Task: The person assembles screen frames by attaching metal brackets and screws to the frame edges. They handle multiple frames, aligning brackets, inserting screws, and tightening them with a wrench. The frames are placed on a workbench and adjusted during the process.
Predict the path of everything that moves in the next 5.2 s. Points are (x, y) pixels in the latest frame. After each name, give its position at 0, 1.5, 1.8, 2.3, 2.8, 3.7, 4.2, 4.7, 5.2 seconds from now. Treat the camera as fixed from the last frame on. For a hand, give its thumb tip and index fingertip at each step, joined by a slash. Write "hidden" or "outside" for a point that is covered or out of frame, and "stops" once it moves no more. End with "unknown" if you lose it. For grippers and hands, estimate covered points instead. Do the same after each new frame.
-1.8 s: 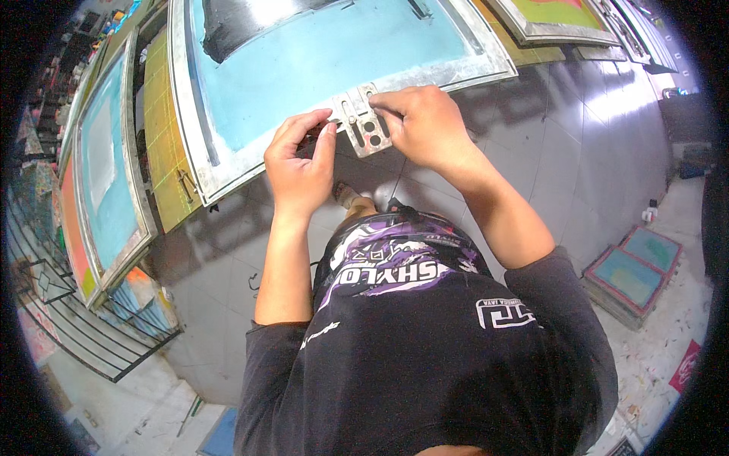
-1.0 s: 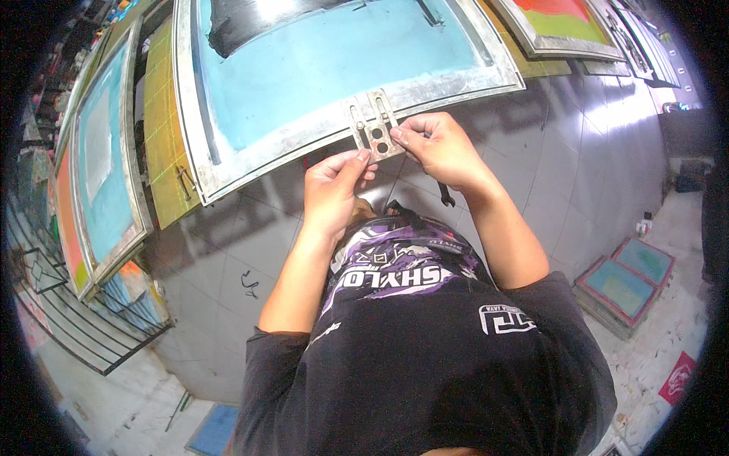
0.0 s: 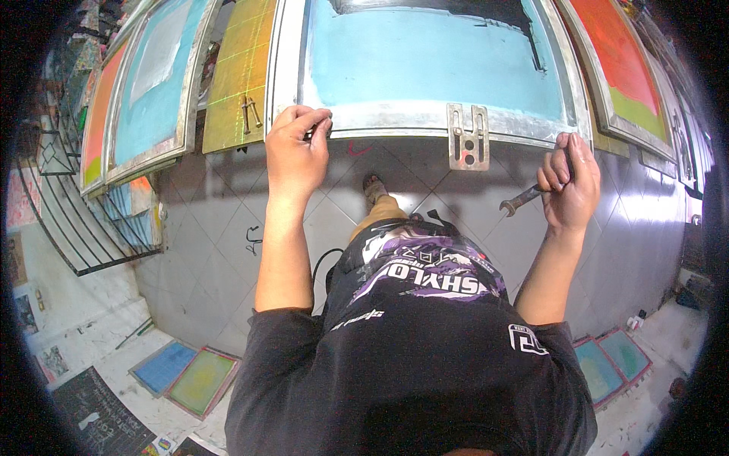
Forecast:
steel open-end wrench: (533, 193) (478, 168) (475, 167) (472, 170) (484, 151) (482, 150) (484, 143) (491, 145) (480, 113)
left hand: (325, 123)/(327, 114) (426, 145)/(422, 104) (424, 140)/(421, 102) (425, 138)/(422, 104) (427, 139)/(424, 105) (425, 136)/(423, 104) (424, 136)/(422, 105) (425, 139)/(423, 107) (428, 141)/(425, 106)
right hand: (577, 136)/(560, 139) (482, 193)/(488, 164) (479, 192)/(484, 165) (470, 195)/(478, 169) (499, 172)/(493, 149) (488, 166)/(488, 150) (496, 152)/(493, 142) (537, 127)/(539, 116) (489, 60)/(490, 36)

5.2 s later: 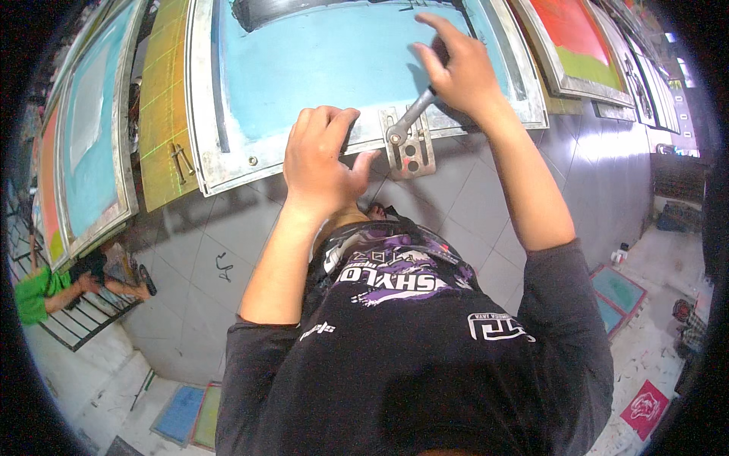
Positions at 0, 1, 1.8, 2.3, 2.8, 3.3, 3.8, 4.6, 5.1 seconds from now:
steel open-end wrench: (418, 107) (533, 181) (497, 222) (493, 222) (485, 217) (483, 219) (482, 224) (479, 222) (485, 220)
left hand: (367, 151)/(356, 116) (385, 150)/(387, 138) (392, 143)/(384, 127) (388, 144)/(385, 126) (401, 141)/(396, 126) (390, 142)/(391, 125) (388, 142)/(387, 131) (396, 130)/(380, 128) (404, 126)/(373, 136)
right hand: (420, 47)/(418, 20) (532, 74)/(540, 36) (472, 147)/(475, 120) (467, 145)/(470, 121) (452, 144)/(453, 118) (450, 143)/(454, 117) (451, 146)/(454, 122) (447, 148)/(450, 124) (458, 144)/(461, 122)

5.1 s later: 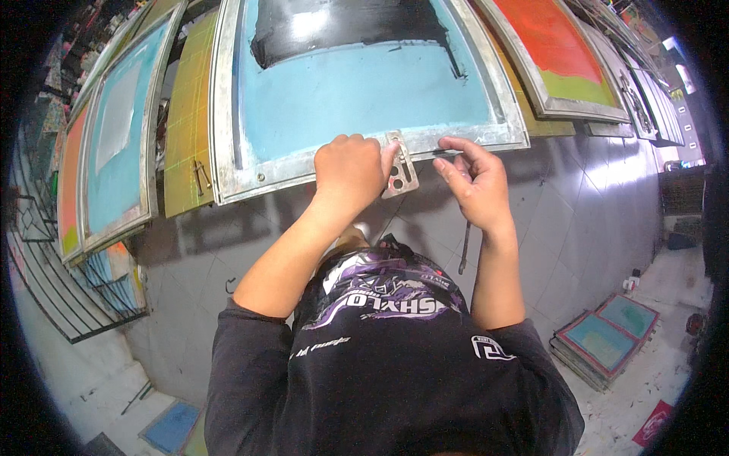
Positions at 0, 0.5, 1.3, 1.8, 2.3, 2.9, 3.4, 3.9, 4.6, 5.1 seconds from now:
slotted metal bracket: (399, 165) (392, 169) (392, 169) (390, 166) (392, 165) (391, 162) (394, 157) (439, 148) (454, 154) (440, 159)
steel open-end wrench: (467, 236) (448, 237) (443, 244) (449, 246) (456, 243) (455, 240) (440, 239) (464, 240) (469, 246) (463, 246)
small steel nut: hidden (379, 158) (333, 150) (309, 147) (250, 166) hidden hidden (257, 176) stops
left hand: (391, 152)/(365, 162) (376, 165)/(376, 152) (373, 161)/(367, 143) (303, 145)/(290, 138) (247, 167)/(245, 161) (262, 187)/(259, 170) (262, 183)/(259, 167) (365, 171)/(366, 159) (372, 160)/(374, 158) (371, 160)/(374, 158)
right hand: (438, 166)/(441, 146) (404, 177)/(416, 147) (404, 177)/(402, 193) (409, 175)/(405, 187) (412, 172)/(409, 186) (413, 171)/(412, 186) (416, 165)/(406, 177) (459, 159)/(446, 170) (470, 165)/(459, 179) (456, 168)/(448, 183)

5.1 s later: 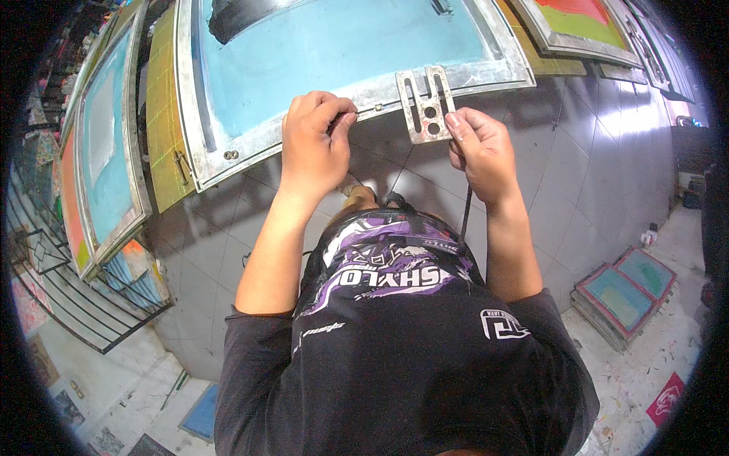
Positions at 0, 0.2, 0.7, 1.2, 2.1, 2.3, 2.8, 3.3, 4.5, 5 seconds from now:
slotted metal bracket: (426, 105) (429, 102) (379, 81) (183, 178) (147, 241) (146, 235) (151, 185) (164, 170) (167, 176) (167, 176)
steel open-end wrench: (468, 202) (468, 199) (448, 193) (340, 177) (168, 80) (176, 82) (174, 90) (174, 90) hidden hidden
small steel bolt: (378, 107) (378, 107) (378, 107) (378, 107) (378, 107) (378, 107) (378, 107) (378, 107) (443, 91) (479, 85)
left hand: (349, 116)/(351, 113) (353, 120)/(352, 116) (361, 91)/(367, 80) (175, 194)/(175, 178) (142, 250)/(143, 239) (138, 244)/(141, 232) (150, 201)/(148, 185) (159, 175)/(158, 169) (353, 124)/(352, 114) (343, 121)/(344, 116)
right hand: (449, 113)/(442, 131) (450, 114)/(440, 129) (405, 94)/(403, 115) (240, 95)/(264, 109) (167, 78)/(177, 64) (164, 81)/(175, 56) (141, 69)/(140, 31) (475, 117)/(484, 101) (442, 97)/(444, 92) (472, 91)/(475, 94)

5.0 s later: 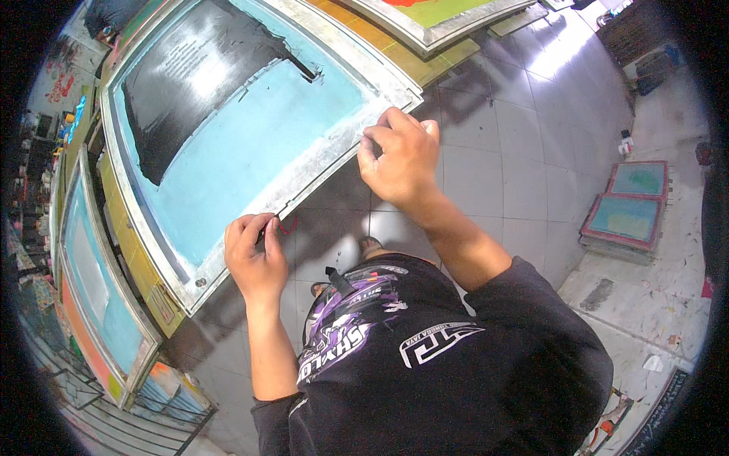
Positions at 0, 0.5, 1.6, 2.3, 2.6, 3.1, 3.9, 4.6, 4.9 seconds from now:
small steel bolt: (366, 136) (390, 117) hidden (408, 113) (412, 113) (419, 102) stops
left hand: (271, 222)/(270, 218) (270, 225)/(269, 221) (273, 232)/(270, 227) (268, 238)/(265, 233) (269, 234)/(265, 230) (269, 232)/(267, 229) stops
right hand: (366, 141)/(371, 141) (387, 124)/(392, 123) (404, 128)/(406, 118) (411, 114)/(414, 110) (415, 115)/(418, 110) (419, 106)/(419, 105) (418, 102)/(422, 94) stops

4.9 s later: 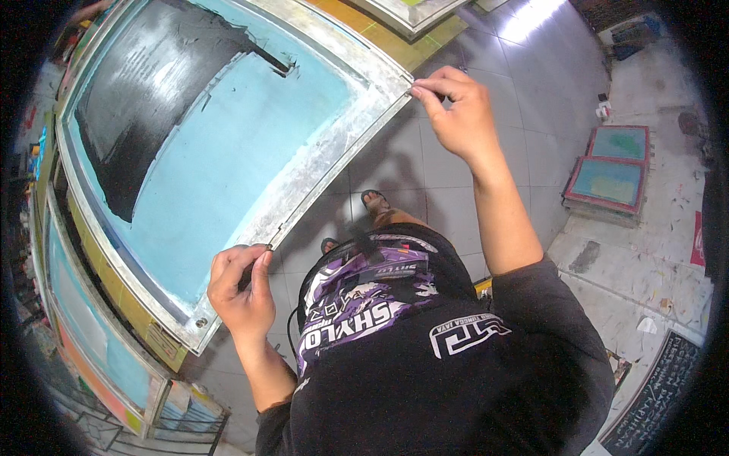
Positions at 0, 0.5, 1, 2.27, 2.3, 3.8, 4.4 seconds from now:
left hand: (262, 255)/(261, 251) (264, 255)/(262, 251) (264, 253)/(262, 252) (268, 257)/(264, 254) (270, 254)/(266, 251) (244, 284)/(238, 287) (244, 290)/(237, 291)
right hand: (418, 91)/(419, 82) (414, 93)/(414, 85) (416, 90)/(411, 83) (441, 55)/(428, 51) (439, 54)/(426, 50) (408, 43)/(405, 41) (404, 46)/(407, 40)

